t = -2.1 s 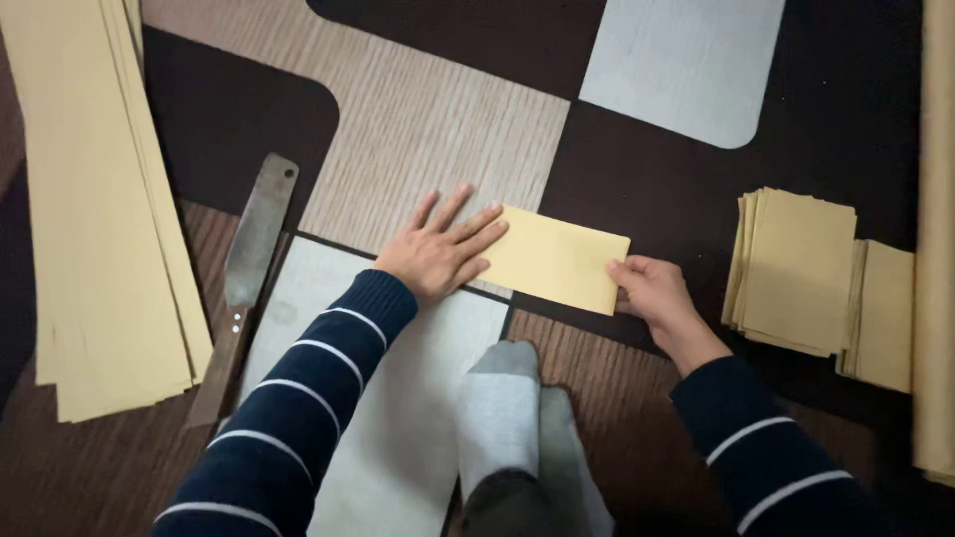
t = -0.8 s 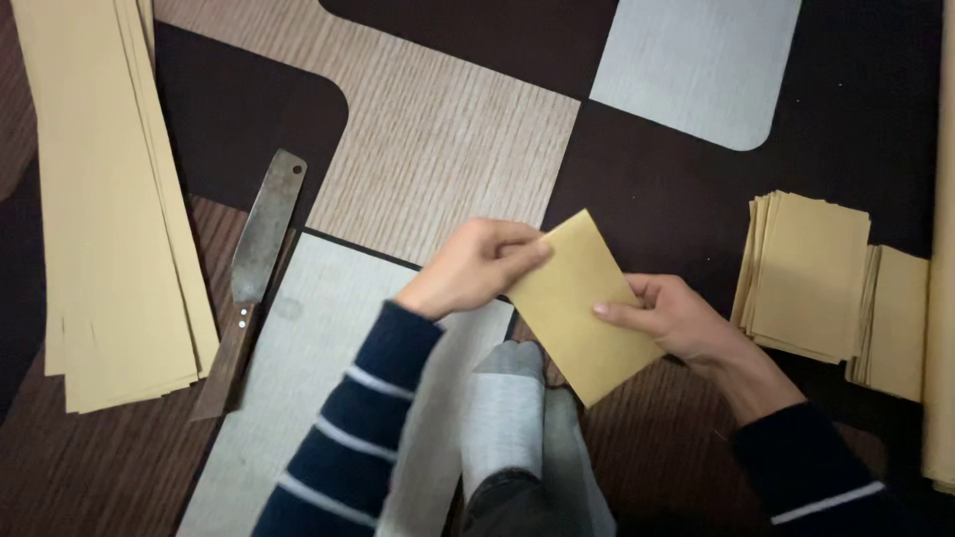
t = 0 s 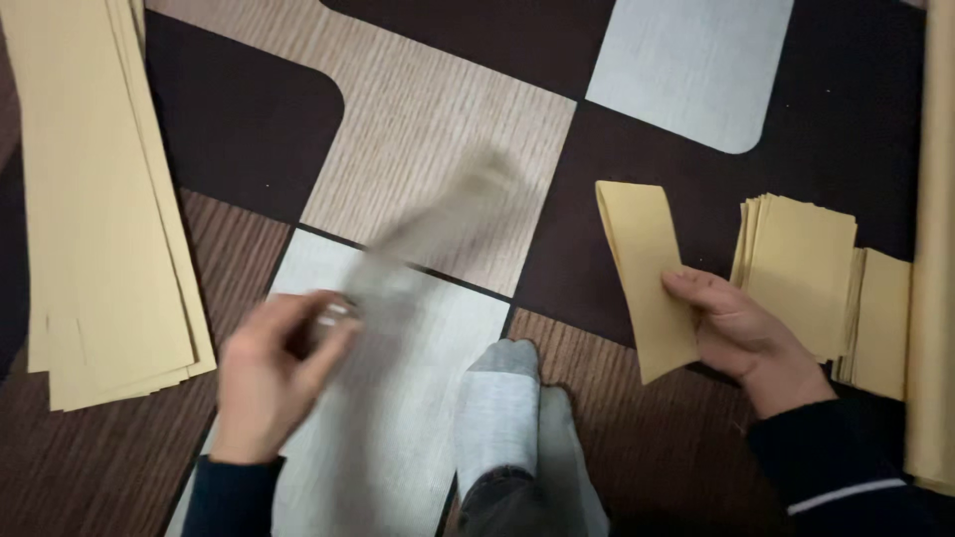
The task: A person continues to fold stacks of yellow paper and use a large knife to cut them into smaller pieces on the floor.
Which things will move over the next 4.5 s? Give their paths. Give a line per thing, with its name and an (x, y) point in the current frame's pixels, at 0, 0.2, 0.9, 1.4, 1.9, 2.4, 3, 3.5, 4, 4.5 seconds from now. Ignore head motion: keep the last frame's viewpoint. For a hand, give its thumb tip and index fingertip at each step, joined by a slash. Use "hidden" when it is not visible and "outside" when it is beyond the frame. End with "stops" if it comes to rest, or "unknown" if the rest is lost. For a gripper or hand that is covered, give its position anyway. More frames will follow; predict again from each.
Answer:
large knife with wooden handle: (395, 261) (444, 289) (464, 291) (487, 287) (495, 288) (496, 291) (317, 283) (321, 326) stops
small folded yellow paper: (652, 280) (656, 282) (610, 308) (613, 313) (609, 324) (607, 342) (851, 279) (794, 278) (797, 277) (801, 276)
yellow paper strip: (93, 186) (93, 186) (93, 186) (93, 186) (93, 186) (93, 186) (93, 186) (93, 186) (86, 171) (84, 165)
left hand: (355, 329)/(342, 301) (398, 337)/(386, 302) (430, 333)/(420, 301) (452, 329)/(447, 287) (465, 326)/(451, 282) (471, 324)/(458, 280) (314, 333)/(287, 329) (264, 346)/(224, 324) (181, 379)/(150, 315) (178, 362)/(168, 358)
right hand: (666, 278)/(637, 276) (672, 279)/(645, 274) (621, 299)/(609, 308) (617, 311)/(614, 313) (615, 326)/(599, 327) (615, 339)/(598, 339) (855, 277)/(857, 268) (804, 284)/(827, 298) (807, 282)/(864, 262) (762, 286)/(800, 261)

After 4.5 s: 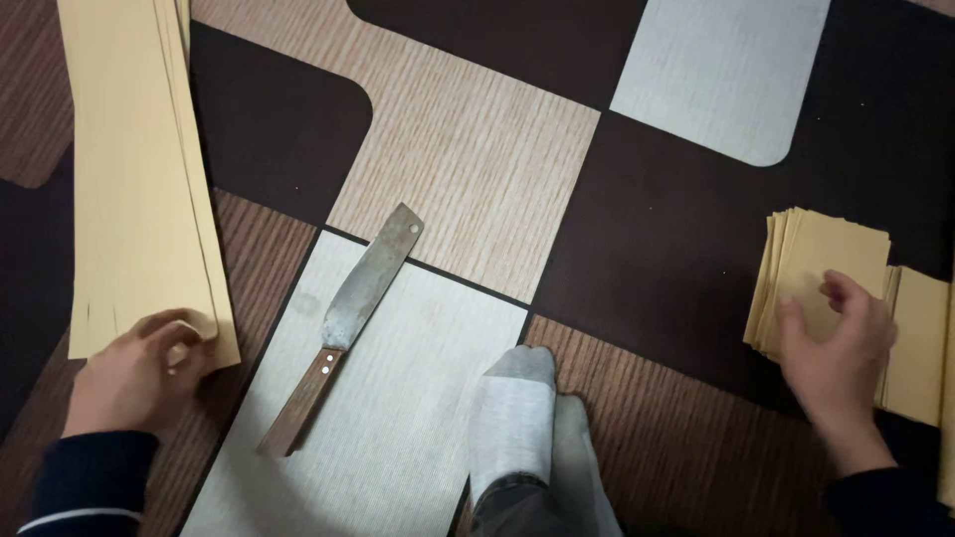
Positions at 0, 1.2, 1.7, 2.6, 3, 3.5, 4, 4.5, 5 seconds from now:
yellow paper strip: (134, 164) (383, 216) (392, 230) (428, 210) (540, 276) (534, 274) (536, 273) (535, 274) (604, 298)
left hand: (207, 354)/(197, 350) (464, 304)/(485, 323) (467, 286)/(485, 301) (435, 202)/(459, 194) (531, 312)/(566, 286) (519, 310)/(555, 281) (520, 307)/(557, 279) (520, 307)/(556, 280) (467, 278)/(495, 238)
right hand: (788, 303)/(829, 279) (629, 320)/(617, 311) (651, 338)/(636, 332) (657, 308)/(645, 303) (635, 320)/(627, 306) (668, 295)/(636, 299) (647, 303)/(635, 306) (647, 305)/(635, 307) (718, 339)/(700, 338)

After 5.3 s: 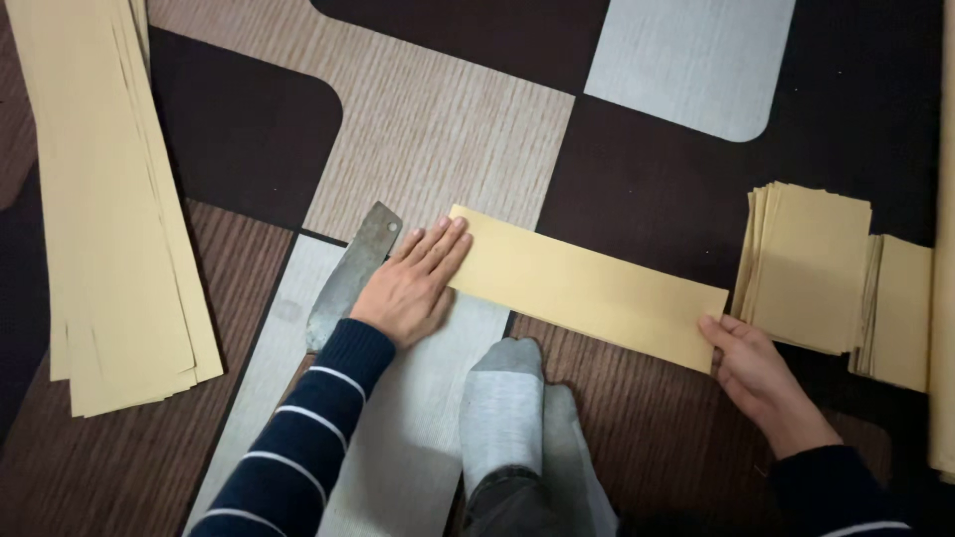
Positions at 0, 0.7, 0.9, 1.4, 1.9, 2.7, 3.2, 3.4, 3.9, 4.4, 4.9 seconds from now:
large knife with wooden handle: (324, 324) (324, 324) (324, 324) (324, 324) (324, 324) (330, 317) (445, 316) (447, 317) (440, 318) (500, 277) (482, 278)
yellow paper strip: (585, 289) (573, 289) (579, 291) (597, 302) (619, 349) (656, 334) (677, 328) (675, 328) (671, 324) (638, 325) (650, 317)
left hand: (453, 290)/(469, 235) (447, 273)/(463, 219) (448, 271)/(466, 218) (473, 235)/(464, 239) (566, 262)/(558, 262) (321, 389)/(294, 375) (398, 369)/(384, 338) (400, 370)/(386, 339) (394, 367)/(376, 336) (467, 320)/(444, 291) (443, 324)/(418, 289)
right hand: (701, 321)/(685, 316) (701, 323)/(685, 320) (703, 324)/(686, 320) (712, 350)/(699, 336) (620, 333)/(632, 243) (661, 290)/(636, 292) (690, 282)/(663, 288) (686, 287)/(661, 290) (682, 284)/(657, 286) (647, 303)/(626, 307) (665, 297)/(647, 303)

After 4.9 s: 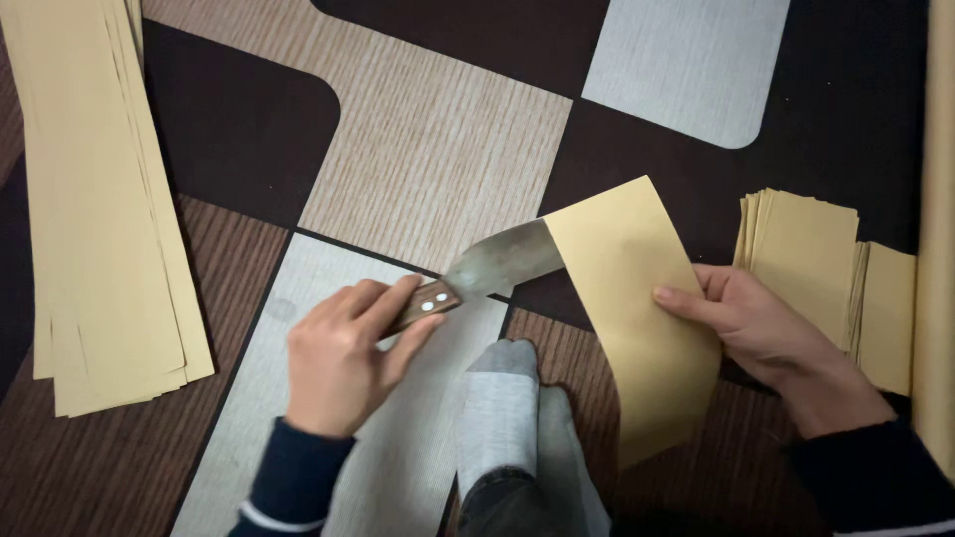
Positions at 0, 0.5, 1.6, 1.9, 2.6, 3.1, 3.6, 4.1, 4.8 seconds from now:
large knife with wooden handle: (480, 274) (483, 273) (285, 241) stops
yellow paper strip: (645, 316) (642, 317) (600, 309) (613, 297) (471, 231) (494, 273) (502, 279) stops
short yellow paper strip: hidden hidden hidden (569, 158) (600, 294) stops
left hand: (441, 320)/(416, 285) (441, 317)/(418, 278) (485, 269)/(482, 262) (541, 240)/(547, 259) (350, 218)/(360, 232) (502, 320)/(520, 292) (516, 320)/(530, 295) (487, 311)/(512, 274) (427, 299)/(460, 260)
right hand: (659, 297)/(641, 303) (662, 310)/(648, 319) (599, 279)/(606, 275) (635, 242)/(620, 256) (616, 292)/(625, 294) (555, 294)/(558, 289) (563, 286)/(558, 287) (555, 286)/(557, 291) (553, 286)/(555, 293)

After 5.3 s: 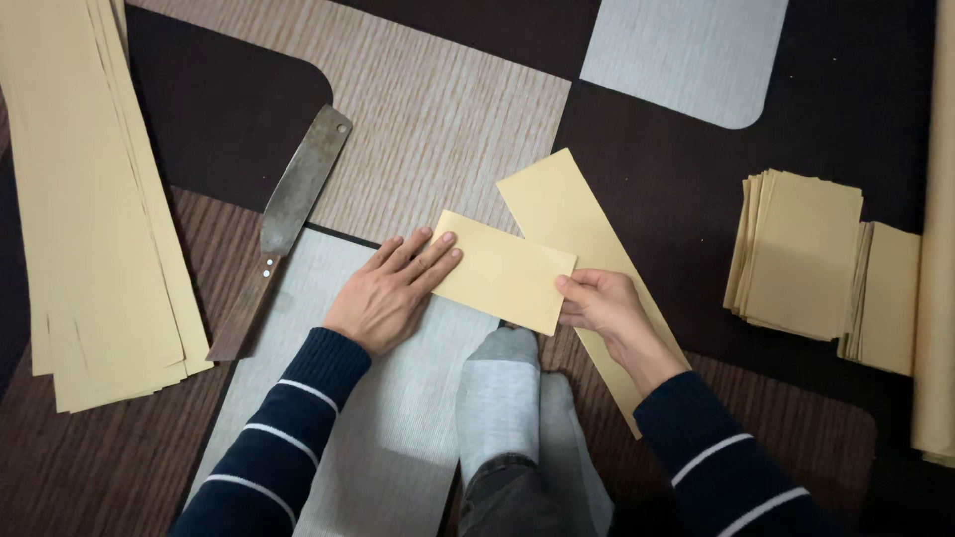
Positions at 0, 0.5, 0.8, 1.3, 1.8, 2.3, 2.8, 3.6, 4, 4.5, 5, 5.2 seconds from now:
large knife with wooden handle: (279, 234) (279, 234) (279, 234) (279, 234) (279, 234) (279, 234) (281, 237) (442, 306) (485, 291) (491, 291) (496, 287) (480, 292)
yellow paper strip: (500, 272) (499, 273) (499, 272) (499, 274) (521, 267) (569, 352) (628, 310) (659, 297) (628, 306) (641, 316) (632, 323) (652, 325)
left hand: (425, 291)/(459, 250) (437, 269)/(449, 255) (435, 272)/(453, 238) (435, 275)/(452, 230) (469, 231)/(461, 222) (551, 287)/(558, 302) (282, 297)/(247, 272) (406, 357)/(393, 310) (458, 333)/(447, 294) (457, 335)/(449, 292) (461, 324)/(455, 282) (455, 331)/(442, 286)
right hand: (553, 279)/(554, 284) (554, 279)/(555, 283) (554, 279)/(557, 282) (554, 279)/(557, 283) (584, 278)/(586, 280) (571, 355)/(584, 358) (632, 299)/(618, 306) (671, 290)/(644, 291) (641, 299)/(624, 298) (642, 310)/(646, 323) (629, 320)/(636, 330) (660, 323)/(649, 331)

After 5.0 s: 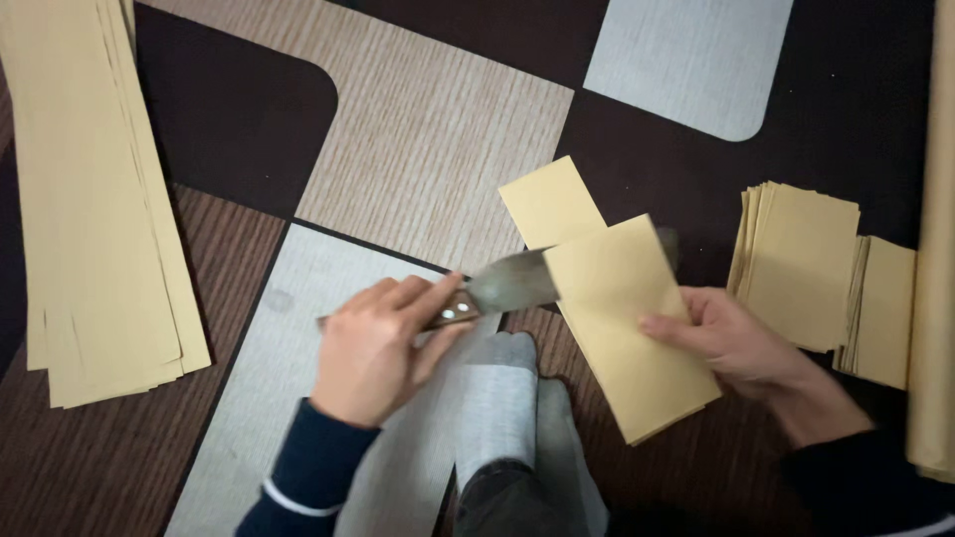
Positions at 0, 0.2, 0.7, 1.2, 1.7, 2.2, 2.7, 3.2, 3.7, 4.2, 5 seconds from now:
large knife with wooden handle: (497, 288) (481, 292) (284, 212) (235, 263) stops
yellow paper strip: (631, 327) (651, 330) (749, 301) (807, 268) (801, 261) stops
short yellow paper strip: (560, 224) (560, 224) (560, 224) (560, 224) (601, 298) (604, 301) (572, 318) (533, 263) (540, 268) (539, 271) (547, 274)
left hand: (461, 324)/(456, 282) (455, 330)/(443, 285) (282, 262)/(256, 239) (269, 281)/(204, 253) (547, 279)/(543, 268) (552, 279)/(544, 268) (486, 245)/(497, 241) (526, 299)/(547, 267) (553, 316)/(568, 291) (545, 323)/(566, 297) (513, 279)/(527, 244)
right hand: (628, 325)/(635, 335) (658, 329)/(647, 337) (750, 308)/(746, 336) (811, 264)/(823, 261) (704, 357)/(731, 343) (677, 383)/(678, 391) (663, 378)/(649, 374) (591, 298)/(599, 296) (587, 303)/(583, 294) (585, 291)/(583, 294) (586, 291)/(587, 295)

